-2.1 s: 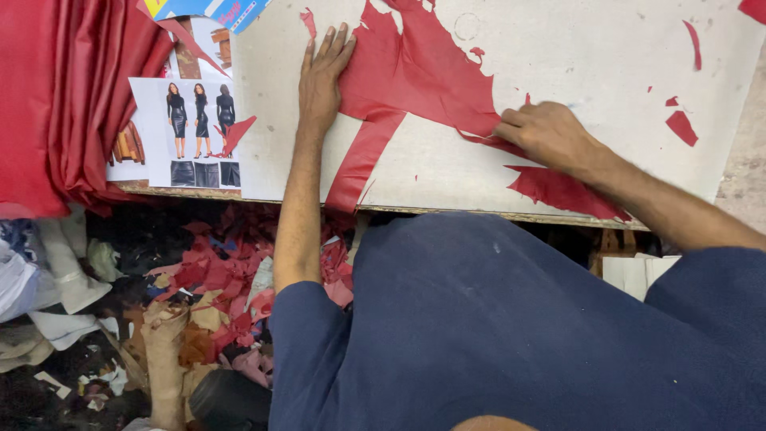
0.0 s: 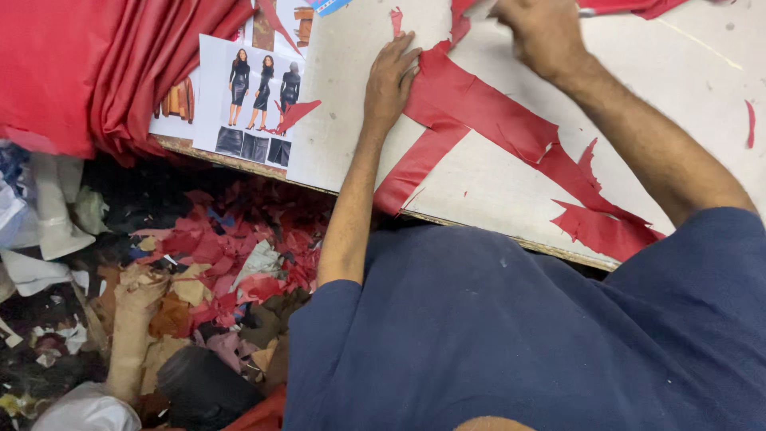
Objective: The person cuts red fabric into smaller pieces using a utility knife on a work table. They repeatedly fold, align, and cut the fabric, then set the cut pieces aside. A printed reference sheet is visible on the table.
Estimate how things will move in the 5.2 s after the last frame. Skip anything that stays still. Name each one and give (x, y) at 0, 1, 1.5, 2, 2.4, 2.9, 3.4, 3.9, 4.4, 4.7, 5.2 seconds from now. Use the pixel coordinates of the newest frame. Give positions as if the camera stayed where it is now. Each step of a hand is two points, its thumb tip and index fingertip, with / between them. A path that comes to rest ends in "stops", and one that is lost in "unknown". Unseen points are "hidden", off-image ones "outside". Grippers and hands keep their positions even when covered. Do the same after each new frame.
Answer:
teal utility knife: hidden (692, 56) (626, 84) (655, 251) (698, 219) (626, 185) (541, 250) (537, 213) (606, 22) (513, 151) outside
red fabric strip: (485, 110) (485, 110) (556, 91) hidden hidden hidden hidden hidden hidden hidden hidden
red fabric offcut with long tail: (429, 141) (415, 99) (400, 120) (387, 120) (410, 119) (504, 127) (500, 110) (430, 260) hidden hidden hidden
jagged red fabric offcut: (598, 215) (598, 215) (598, 215) (606, 225) (678, 212) (645, 183) (535, 241) (523, 220) hidden hidden hidden
left hand: (416, 67)/(419, 47) (401, 97)/(398, 90) (398, 186)/(390, 179) (366, 177)/(362, 171) (418, 179)/(414, 166) (488, 95)/(478, 71) (509, 151)/(516, 134) (405, 283)/(406, 277) (337, 243)/(325, 235) (443, 167)/(440, 155) (520, 168)/(522, 157)

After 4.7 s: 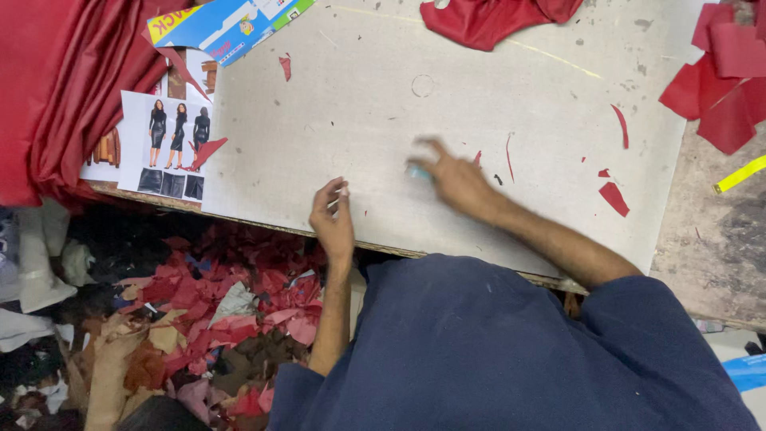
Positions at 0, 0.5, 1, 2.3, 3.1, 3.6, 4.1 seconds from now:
teal utility knife: (419, 171) outside outside (603, 111) (504, 247) (525, 216) (540, 246)
large ragged red fabric piece: (491, 18) outside outside outside (257, 101) (269, 101) (267, 103)
left hand: (345, 191)/(343, 180) (423, 187)/(426, 176) (468, 50)/outside outside (368, 182)/(367, 162) (382, 136)/(376, 131) (348, 153)/(347, 146)
right hand: (451, 178)/(420, 164) (536, 5)/outside outside (600, 116)/(610, 103) (482, 244)/(495, 235) (499, 212)/(522, 216) (530, 221)/(531, 229)

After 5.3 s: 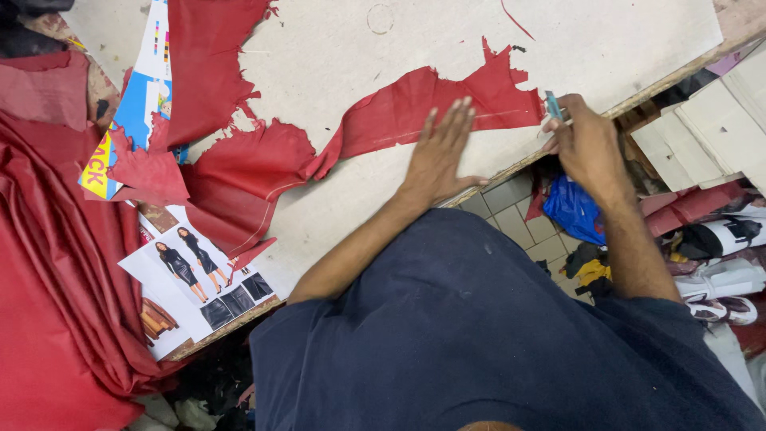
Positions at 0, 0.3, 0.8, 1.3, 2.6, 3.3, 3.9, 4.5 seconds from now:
teal utility knife: (554, 109) (548, 84) (515, 110) (392, 115) (409, 90) (567, 63) (460, 98) (414, 91)
large ragged red fabric piece: (257, 168) (261, 165) (251, 165) (240, 172) stops
left hand: (491, 182)/(469, 111) (545, 163)/(540, 96) (347, 137)/(332, 106) (319, 119)/(312, 125) (320, 113)/(312, 123) (317, 113)/(307, 122) (325, 109)/(314, 116) (333, 113)/(321, 118)
right hand: (561, 116)/(556, 104) (551, 109)/(553, 81) (530, 119)/(518, 106) (390, 113)/(395, 112) (355, 105)/(350, 103) (500, 74)/(497, 72) (394, 85)/(397, 83) (359, 103)/(352, 103)

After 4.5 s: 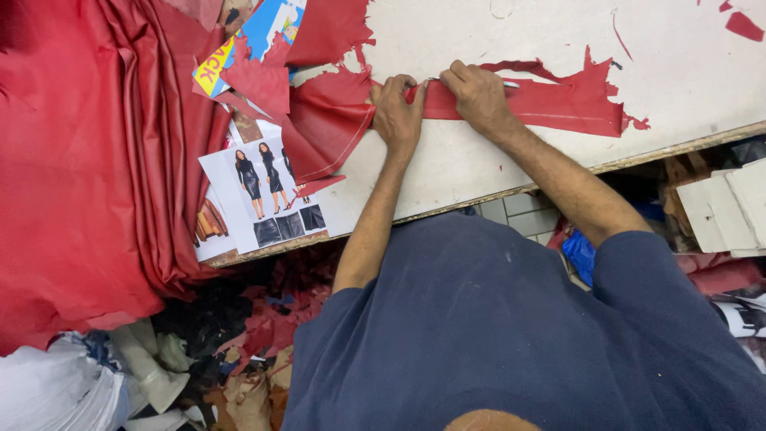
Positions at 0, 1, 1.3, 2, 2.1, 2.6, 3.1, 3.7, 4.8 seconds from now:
teal utility knife: (505, 84) (559, 95) (553, 145) (521, 136) (516, 134) (491, 127) outside outside (580, 65)
large ragged red fabric piece: (329, 114) (330, 114) (329, 114) (332, 114) (332, 113) (322, 109) (322, 103) (322, 103) (483, 47)
red fabric strip with chalk line: hidden (487, 100) (487, 100) (487, 100) (487, 100) (468, 103) hidden hidden hidden
small jagged red fabric scrap: hidden hidden (591, 105) (591, 105) (591, 105) (591, 105) (591, 101) (521, 156) hidden
left hand: (426, 84)/(413, 86) (419, 90)/(408, 87) (416, 95)/(410, 95) (418, 96)/(413, 97) (412, 87)/(408, 87) (417, 75)/(420, 59) (568, 130)/(577, 103) (490, 183)/(494, 180) (413, 123)/(414, 90)
right hand: (451, 82)/(445, 80) (558, 98)/(562, 98) (550, 152)/(555, 150) (437, 118)/(439, 109) (436, 152)/(437, 139) (482, 136)/(486, 130) outside outside (590, 57)/(578, 47)

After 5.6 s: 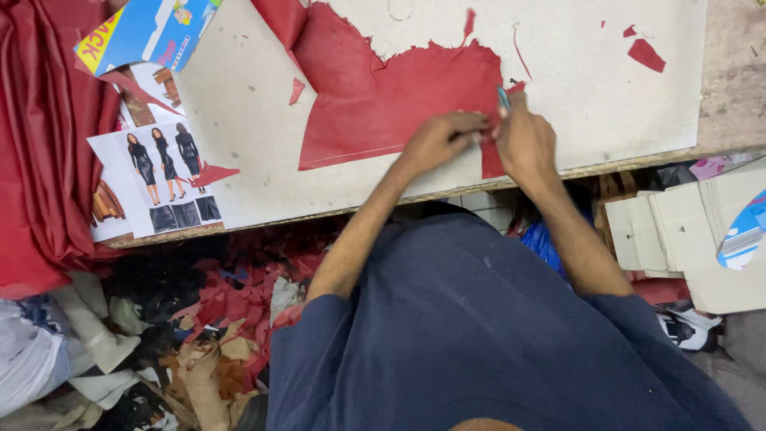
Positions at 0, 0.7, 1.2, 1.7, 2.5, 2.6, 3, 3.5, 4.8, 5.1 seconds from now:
teal utility knife: (504, 99) (519, 139) (528, 162) (390, 68) (517, 61) (586, 64) (364, 121) hidden (447, 62) (450, 123)
large ragged red fabric piece: (389, 102) (364, 99) (365, 89) (353, 83) (367, 91) (365, 93) (345, 65) (330, 51) (306, 43) (306, 43)
red fabric rectangle: hidden hidden hidden hidden hidden hidden (424, 107) (424, 107) (410, 108) (416, 131)
left hand: (476, 135)/(481, 113) (474, 45)/(466, 33) (450, 87)/(446, 34) (375, 105)/(329, 34) (352, 110)/(306, 34) (353, 110)/(311, 35) (321, 69)/(315, 32) (326, 69)/(324, 41) (377, 99)/(365, 97) (384, 145)/(370, 127)
right hand: (506, 115)/(509, 114) (478, 105)/(483, 98) (545, 177)/(548, 176) (373, 74)/(367, 69) (464, 71)/(455, 65) (539, 62)/(527, 61) (374, 116)/(376, 108) (377, 187)/(374, 167) (446, 80)/(461, 63) (449, 130)/(451, 108)

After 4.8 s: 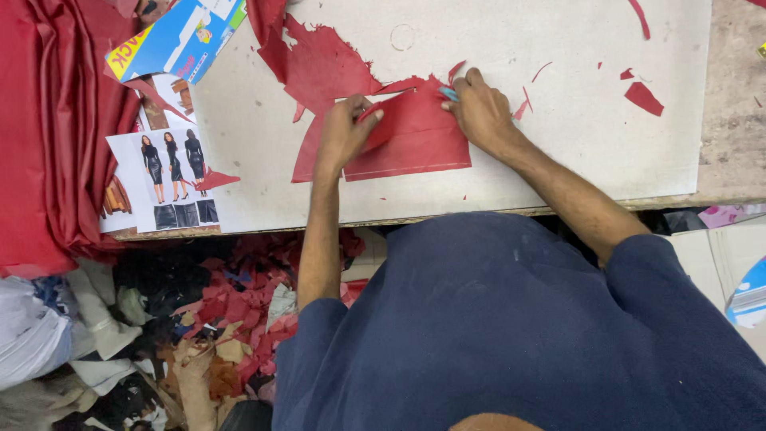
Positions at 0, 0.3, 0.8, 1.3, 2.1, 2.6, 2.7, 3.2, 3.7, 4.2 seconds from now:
teal utility knife: (449, 93) (447, 151) (659, 22) (663, 104) (532, 179) (712, 116) (615, 137) (622, 118) (586, 143) (577, 131)
large ragged red fabric piece: (317, 69) (317, 69) (317, 69) (308, 64) (471, 96) (571, 30) (492, 63) (443, 132) (481, 128) (455, 125)
red fabric rectangle: (409, 134) (413, 156) (565, 0) hidden hidden hidden hidden hidden hidden hidden
left hand: (378, 123)/(367, 120) (381, 167)/(369, 148) (497, 11)/outside (329, 108)/(292, 105) (420, 67)/(473, 5) outside (317, 52)/(328, 20) (280, 190)/(291, 156) (403, 126)/(377, 107) (346, 109)/(337, 121)
right hand: (447, 110)/(462, 95) (446, 158)/(450, 137) (618, 22)/(625, 20) (634, 104)/(660, 90) (512, 187)/(517, 156) (678, 117)/(687, 83) (602, 142)/(602, 108) (609, 144)/(627, 108) (573, 142)/(586, 139) (572, 132)/(586, 139)

